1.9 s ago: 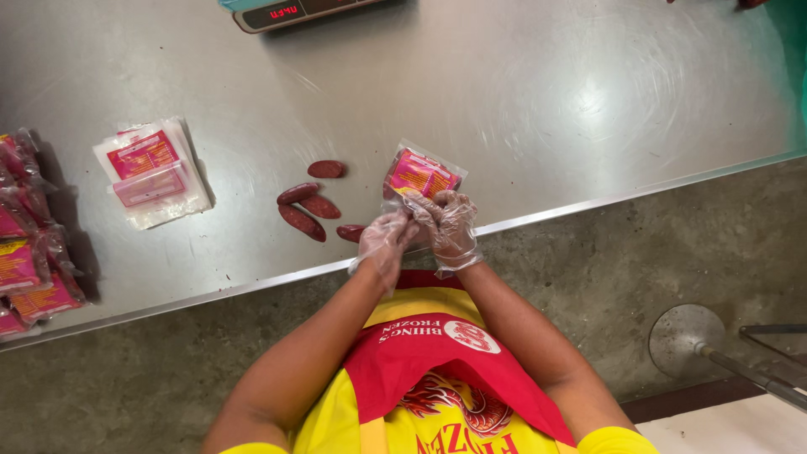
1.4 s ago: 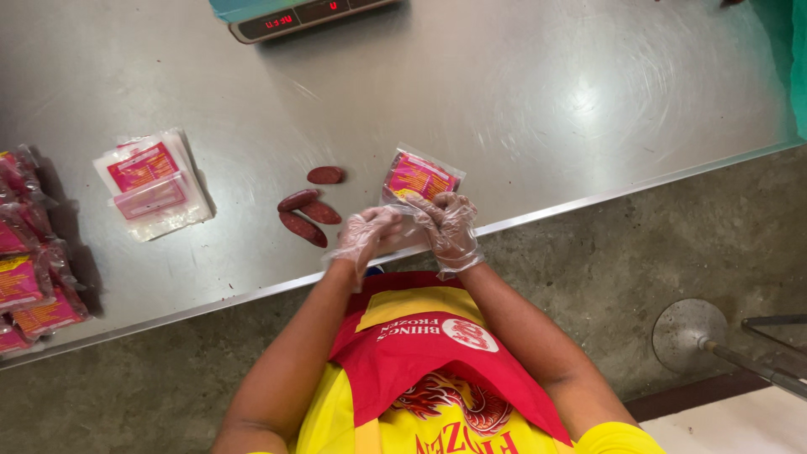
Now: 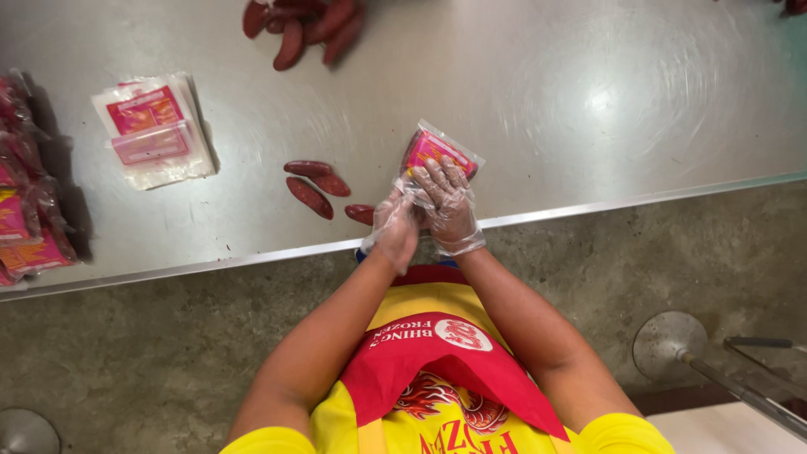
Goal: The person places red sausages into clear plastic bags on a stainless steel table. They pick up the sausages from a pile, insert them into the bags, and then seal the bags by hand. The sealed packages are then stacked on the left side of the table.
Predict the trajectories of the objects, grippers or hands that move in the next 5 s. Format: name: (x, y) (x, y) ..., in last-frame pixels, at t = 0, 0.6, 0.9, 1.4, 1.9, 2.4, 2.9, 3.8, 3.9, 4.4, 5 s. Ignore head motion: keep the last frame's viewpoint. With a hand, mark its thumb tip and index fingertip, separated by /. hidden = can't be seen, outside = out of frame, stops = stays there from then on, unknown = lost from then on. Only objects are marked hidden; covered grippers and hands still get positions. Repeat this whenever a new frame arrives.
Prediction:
red sausage: (308, 168) (296, 155) (321, 175) hidden hidden hidden hidden hidden hidden hidden hidden
red sausage: (330, 183) (330, 183) (330, 183) (330, 183) (330, 183) (330, 183) (330, 183) (330, 183) (339, 187) (397, 230) hidden
red sausage: (362, 214) (362, 214) (362, 214) (362, 214) (395, 219) (379, 230) hidden hidden hidden hidden hidden
left hand: (412, 197)/(414, 176) (292, 165)/(302, 151) (332, 191)/(340, 176) (431, 204)/(428, 200) (402, 221)/(410, 210) (358, 274)/(369, 233) (421, 211)/(421, 194) (341, 192)/(357, 184) (331, 184)/(340, 175) (395, 236)/(402, 221) (426, 202)/(430, 193)
right hand: (419, 194)/(418, 172) (430, 191)/(427, 167) (437, 200)/(449, 164) (443, 209)/(444, 187) (451, 206)/(446, 187) (440, 217)/(442, 182) (441, 209)/(439, 185) (434, 213)/(444, 184) (431, 214)/(445, 182) (440, 207)/(438, 184) (438, 214)/(434, 192)

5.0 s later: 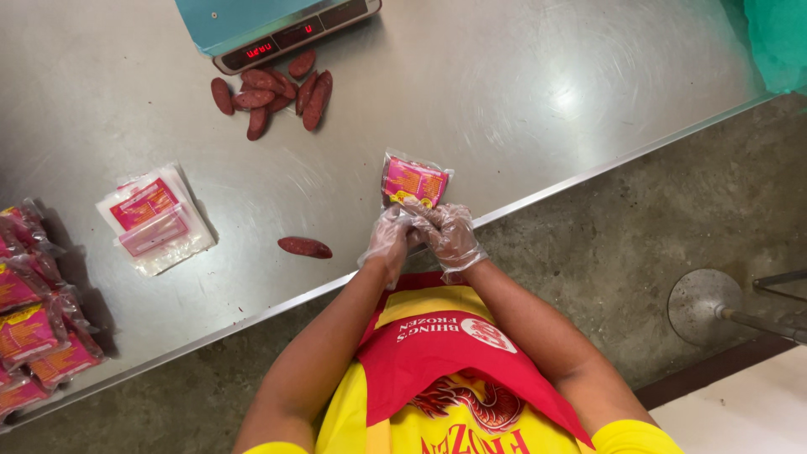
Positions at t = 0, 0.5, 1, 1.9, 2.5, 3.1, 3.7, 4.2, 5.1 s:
clear plastic bag with pink label: (414, 184) (413, 188) (421, 187) (425, 184) (425, 182) (427, 190) (443, 189) (445, 206) (368, 264)
red sausage: (304, 247) (312, 256) (371, 259) hidden hidden hidden hidden hidden hidden
left hand: (408, 217)/(411, 207) (322, 249)/(328, 234) (380, 265)/(386, 259) (396, 209)/(402, 211) (397, 204)/(396, 195) (398, 193)/(409, 173) (440, 204)/(425, 205) (419, 226)/(419, 240) (339, 227)/(374, 229)
right hand: (417, 224)/(407, 205) (419, 223)/(414, 198) (413, 217)/(408, 198) (415, 223)/(406, 203) (436, 222)/(436, 197) (445, 196)/(436, 184) (457, 190)/(454, 170) (467, 175)/(432, 178) (381, 239)/(378, 233)

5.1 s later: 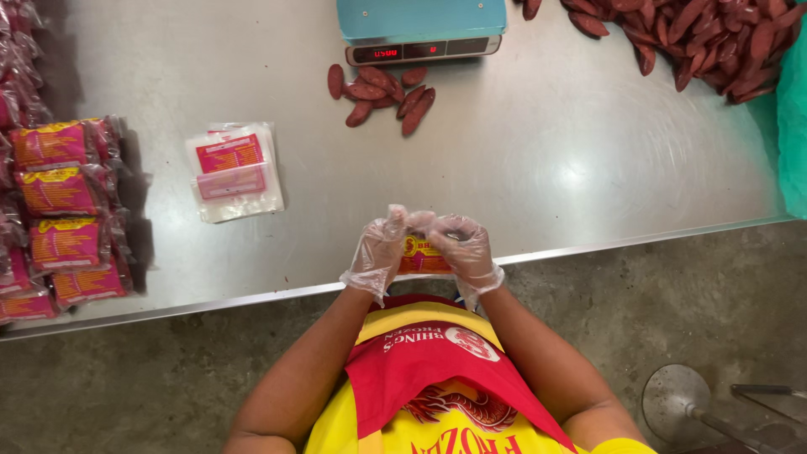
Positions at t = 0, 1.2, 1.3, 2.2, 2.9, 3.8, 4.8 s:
clear plastic bag with pink label: (422, 251) (380, 251) (375, 250) (344, 245) (91, 92) (85, 94) (85, 94)
bunch of red sausages: (382, 96) (382, 96) (382, 96) (382, 96) (382, 96) (389, 75) (334, 198)
left hand: (400, 214)/(425, 226) (352, 227)/(347, 231) (351, 232)/(348, 226) (342, 260)/(339, 231) (69, 116)/(72, 96) (374, 97)/(362, 72) (364, 224)/(345, 198)
right hand: (432, 235)/(430, 230) (395, 240)/(387, 222) (394, 239)/(385, 223) (372, 235)/(368, 222) (346, 236)/(347, 239) (441, 100)/(450, 76) (367, 219)/(363, 199)

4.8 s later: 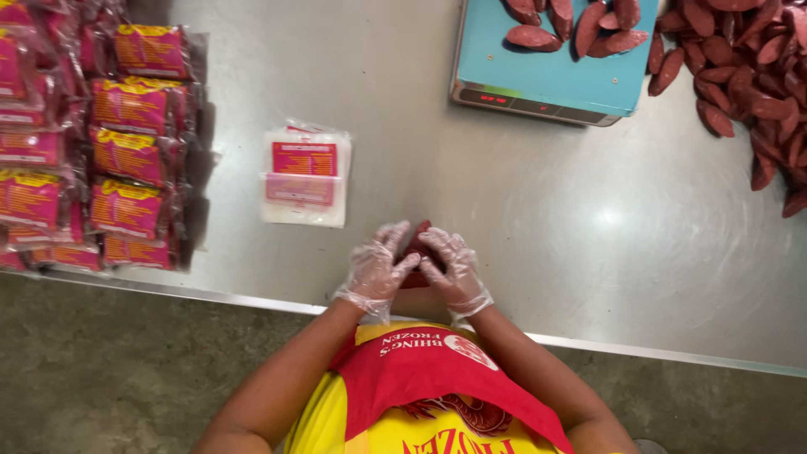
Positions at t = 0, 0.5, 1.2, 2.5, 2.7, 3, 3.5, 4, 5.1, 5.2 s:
clear plastic bag with pink label: hidden (319, 177) (321, 174) (360, 171) (388, 177) (467, 223) (536, 261) (532, 249) (538, 253) (539, 254)
bunch of red sausages: (416, 253) (411, 254) (411, 254) (411, 254) (411, 254) (411, 254) (463, 254) (486, 243) (469, 231) (470, 230)
left hand: (413, 256)/(399, 224) (319, 186)/(325, 180) (314, 199)/(312, 195) (326, 179)/(327, 161) (353, 185)/(359, 170) (439, 236)/(447, 204) (478, 270)/(489, 263) (491, 262)/(485, 252) (485, 233)/(485, 228) (490, 232)/(486, 223)
right hand: (423, 257)/(423, 236) (343, 220)/(340, 205) (362, 192)/(358, 172) (385, 201)/(380, 197) (407, 208)/(401, 207) (486, 234)/(483, 217) (556, 269)/(548, 256) (524, 266)/(525, 255) stops

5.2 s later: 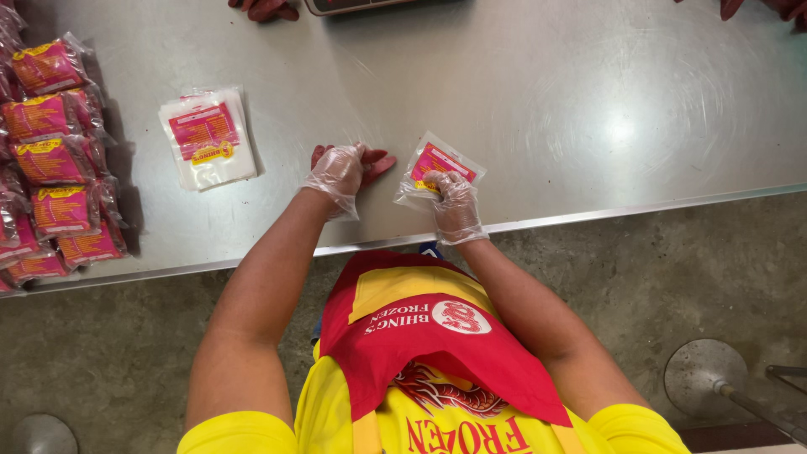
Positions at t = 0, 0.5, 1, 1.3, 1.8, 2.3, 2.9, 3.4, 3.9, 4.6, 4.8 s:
clear plastic bag with pink label: (441, 173) (420, 173) stops
red sausage: hidden (350, 149) (342, 176) (336, 208) (336, 229) (317, 210) (328, 249) (324, 190) (322, 188) stops
red sausage: hidden hidden (353, 191) (335, 221) (320, 237) (308, 225) (317, 247) (340, 208) (303, 184) stops
left hand: (376, 164)/(376, 156) (371, 161)/(364, 157) (355, 199)/(351, 183) (351, 224)/(347, 213) (341, 246)/(339, 225) (325, 220)/(329, 217) (329, 256)/(329, 251) (314, 207)/(318, 194) (335, 202)/(339, 188) (328, 219)/(325, 217) (325, 221)/(328, 224)
right hand: (427, 194)/(427, 179) (395, 176)/(393, 188) (363, 202)/(363, 187) (362, 234)/(360, 226) (351, 252)/(356, 248) (344, 242)/(344, 240) (349, 264)/(353, 261) (377, 223)/(390, 213) (343, 205)/(352, 201) (336, 235)/(337, 225) (332, 237)/(332, 227)

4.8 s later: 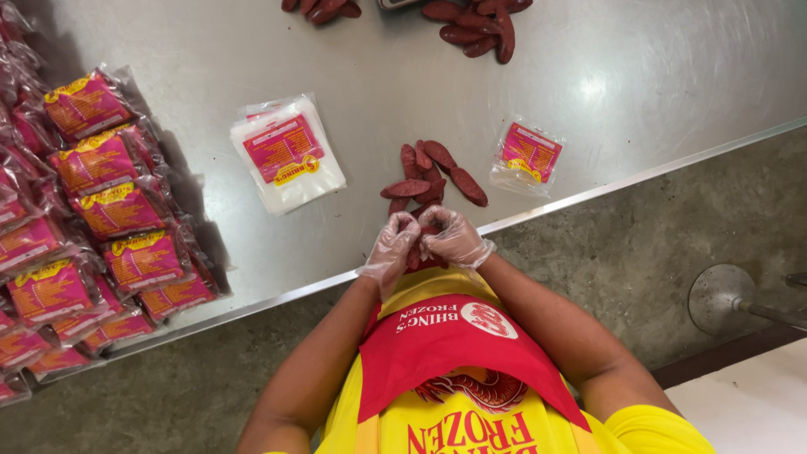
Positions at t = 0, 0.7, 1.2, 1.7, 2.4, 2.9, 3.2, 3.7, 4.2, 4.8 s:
clear plastic bag with pink label: (528, 156) (528, 156) (528, 156) (480, 157) (478, 159) (477, 158) (476, 164) (479, 158) stops
bunch of red sausages: (419, 175) (399, 185) (380, 185) stops
red sausage: (469, 187) (469, 187) (469, 187) (469, 187) (469, 187) (476, 194) (480, 198) (496, 195) (504, 187) hidden
red sausage: (417, 245) (445, 243) (469, 227) (443, 219) hidden hidden hidden hidden hidden hidden
red sausage: (439, 155) (439, 155) (439, 155) (439, 155) (439, 155) (439, 155) (439, 155) (439, 155) (439, 155) (460, 170)
left hand: (417, 223)/(417, 227) (398, 191)/(386, 174) (459, 226)/(467, 232) (438, 227)/(436, 222) (455, 191)/(443, 190) (425, 184)/(427, 166) (419, 208)/(424, 190) (456, 213)/(454, 203) (464, 200)/(465, 211) (414, 168)/(418, 160)
right hand: (422, 239)/(421, 229) (434, 235)/(427, 223) (485, 206)/(475, 197) (464, 179)/(466, 162) (468, 188)/(456, 168) (471, 181)/(458, 166) (478, 187)/(473, 161) (474, 180)/(473, 158) (477, 184)/(474, 164) (493, 183)/(482, 157)

